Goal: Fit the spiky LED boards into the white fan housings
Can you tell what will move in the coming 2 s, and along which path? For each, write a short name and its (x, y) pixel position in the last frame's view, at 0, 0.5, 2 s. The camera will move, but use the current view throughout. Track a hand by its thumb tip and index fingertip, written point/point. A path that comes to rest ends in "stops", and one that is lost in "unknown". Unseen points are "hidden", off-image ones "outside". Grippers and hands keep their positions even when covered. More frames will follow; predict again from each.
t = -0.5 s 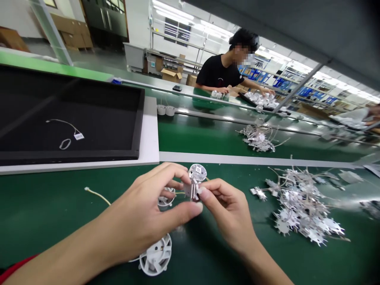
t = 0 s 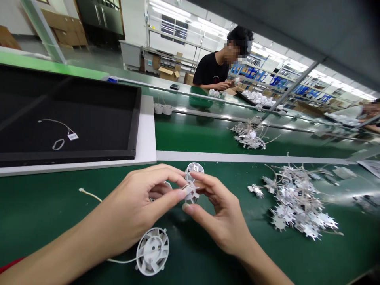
spiky white LED board: (189, 191) (189, 211) (149, 140)
left hand: (187, 187)/(189, 193) (172, 198)/(191, 212) (151, 137)/(149, 137)
right hand: (183, 207)/(190, 174) (189, 225)/(184, 189) (220, 121)/(225, 118)

